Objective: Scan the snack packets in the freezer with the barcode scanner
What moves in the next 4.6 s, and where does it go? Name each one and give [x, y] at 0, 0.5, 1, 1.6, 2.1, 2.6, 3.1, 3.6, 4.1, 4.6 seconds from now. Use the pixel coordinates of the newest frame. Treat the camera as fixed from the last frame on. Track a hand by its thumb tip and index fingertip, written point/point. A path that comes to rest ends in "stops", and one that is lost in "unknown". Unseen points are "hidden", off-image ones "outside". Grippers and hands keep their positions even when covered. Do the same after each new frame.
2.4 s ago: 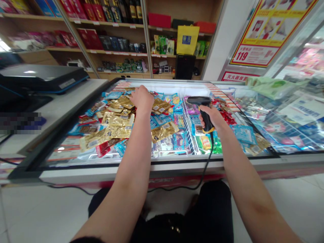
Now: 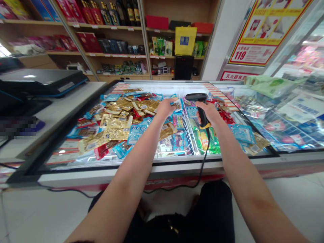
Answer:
black and yellow barcode scanner: [201, 109] [198, 114] [199, 114] [197, 112] [196, 113] [210, 113] [213, 112] [207, 115] [204, 116] [204, 117]
blue snack packet with brown window: [175, 103] [173, 105] [173, 104] [161, 101] [150, 103] [150, 105] stops
light blue snack packet: hidden hidden hidden hidden hidden hidden [194, 108] [185, 103] [179, 102] [179, 101]
left hand: [175, 107]/[175, 102] [171, 107]/[170, 101] [171, 107]/[170, 101] [161, 101]/[160, 97] [152, 105]/[148, 102] [183, 108]/[177, 107] [193, 113]/[187, 110] [180, 107]/[180, 109] [175, 105]/[175, 105] [175, 104]/[175, 105]
right hand: [195, 103]/[198, 108] [192, 108]/[195, 114] [193, 109]/[197, 117] [192, 106]/[194, 112] [191, 107]/[193, 113] [205, 106]/[206, 111] [209, 106]/[210, 111] [202, 110]/[205, 117] [198, 113]/[202, 118] [198, 112]/[202, 119]

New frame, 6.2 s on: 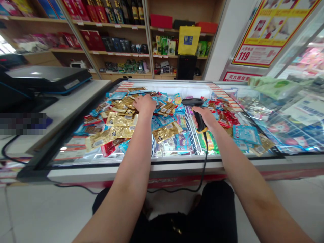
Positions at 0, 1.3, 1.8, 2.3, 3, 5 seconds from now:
black and yellow barcode scanner: hidden [253, 140] [250, 137] [248, 133] [214, 125] [201, 121]
red snack packet: hidden [222, 105] [213, 116] [199, 116] [192, 115] [179, 106]
left hand: [153, 101]/[150, 98] [229, 103]/[224, 99] [223, 110]/[219, 110] [198, 111]/[196, 105] [192, 118]/[192, 112] [176, 109]/[176, 109]
right hand: [192, 108]/[196, 116] [254, 134]/[248, 131] unknown

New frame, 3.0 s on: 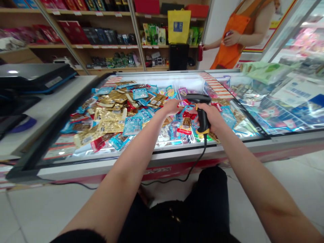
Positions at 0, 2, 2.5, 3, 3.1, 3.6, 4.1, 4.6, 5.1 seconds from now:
black and yellow barcode scanner: [202, 113] [188, 110] [189, 112] [185, 124] [183, 127] [179, 133] [202, 135] [203, 139] [207, 135]
red snack packet: [183, 106] [168, 97] [169, 97] [160, 102] [158, 105] [150, 110] [132, 118] stops
red snack packet: [186, 124] [186, 124] [186, 124] [186, 124] [186, 124] [186, 124] [186, 124] [179, 127] [178, 119]
left hand: [182, 109]/[182, 103] [165, 101]/[165, 100] [166, 101]/[167, 101] [156, 108]/[157, 106] [154, 110]/[155, 109] [145, 116]/[145, 115] [171, 120]/[166, 115] [185, 122]/[181, 116] [176, 114]/[175, 110]
right hand: [197, 106]/[196, 110] [181, 104]/[184, 111] [181, 106]/[184, 113] [175, 116]/[179, 124] [173, 119]/[177, 127] [168, 125]/[172, 134] [194, 125]/[197, 134] [194, 129]/[197, 137] [196, 128]/[200, 134]

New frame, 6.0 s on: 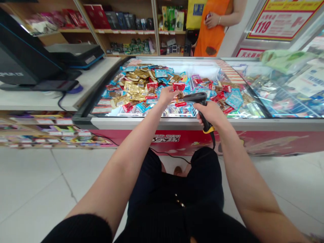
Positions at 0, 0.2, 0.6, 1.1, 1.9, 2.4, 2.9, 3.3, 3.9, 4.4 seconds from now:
black and yellow barcode scanner: [202, 111] [202, 111] [199, 113] [203, 107] [228, 107] [214, 108] [187, 104] [184, 101] [201, 103] [220, 108]
red snack packet: [179, 95] [180, 95] [177, 95] [160, 93] [159, 99] stops
light blue snack packet: hidden hidden hidden hidden [204, 94] [183, 98] [161, 99] [156, 95] [175, 94] [197, 98]
left hand: [180, 93]/[180, 90] [181, 92]/[180, 90] [177, 92]/[177, 91] [162, 91]/[161, 87] [204, 98]/[201, 86] [182, 99]/[181, 93] [163, 99]/[160, 94] [156, 94]/[156, 90] [176, 89]/[176, 85] [199, 107]/[192, 92]
right hand: [193, 107]/[197, 113] [194, 107]/[197, 114] [190, 108]/[194, 115] [194, 102]/[198, 107] [221, 101]/[223, 106] [205, 103]/[209, 108] [179, 107]/[184, 107] [176, 104]/[180, 102] [192, 103]/[197, 105] [211, 105]/[216, 109]

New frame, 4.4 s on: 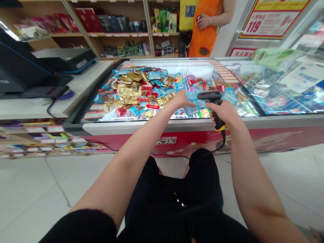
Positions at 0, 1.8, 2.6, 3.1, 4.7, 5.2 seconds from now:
black and yellow barcode scanner: [214, 108] [218, 108] [215, 108] [191, 105] [217, 110] [214, 104]
light blue snack packet: [192, 99] [192, 94] [187, 93] [160, 94] [159, 97] [159, 97]
left hand: [194, 108]/[187, 93] [190, 94]/[189, 85] [184, 93]/[184, 86] [158, 93]/[157, 82] [190, 101]/[188, 92] [190, 98]/[186, 93]
right hand: [205, 106]/[210, 109] [209, 105]/[212, 111] [205, 104]/[208, 109] [184, 101]/[187, 106] [209, 105]/[212, 109] [208, 96]/[209, 103]

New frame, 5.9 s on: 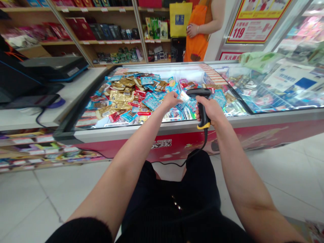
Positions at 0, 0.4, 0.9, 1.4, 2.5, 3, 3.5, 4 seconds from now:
black and yellow barcode scanner: [201, 106] [200, 107] [199, 108] [196, 107] [186, 108] [213, 111] [213, 111] [202, 109]
light blue snack packet: [184, 98] [182, 98] [181, 100] [179, 101] [157, 104] [154, 105] stops
light blue snack packet: hidden hidden hidden hidden hidden [194, 96] [189, 92] [176, 98]
left hand: [182, 102]/[177, 99] [181, 102]/[175, 99] [181, 102]/[174, 100] [178, 102]/[172, 100] [156, 95]/[155, 91] [195, 94]/[190, 96] [191, 99]/[185, 87] [176, 101]/[171, 98]
right hand: [196, 98]/[197, 105] [195, 98]/[196, 105] [192, 99]/[194, 106] [190, 99]/[192, 105] [181, 100]/[182, 106] [209, 103]/[208, 108] [207, 104]/[207, 110] [195, 102]/[198, 109]

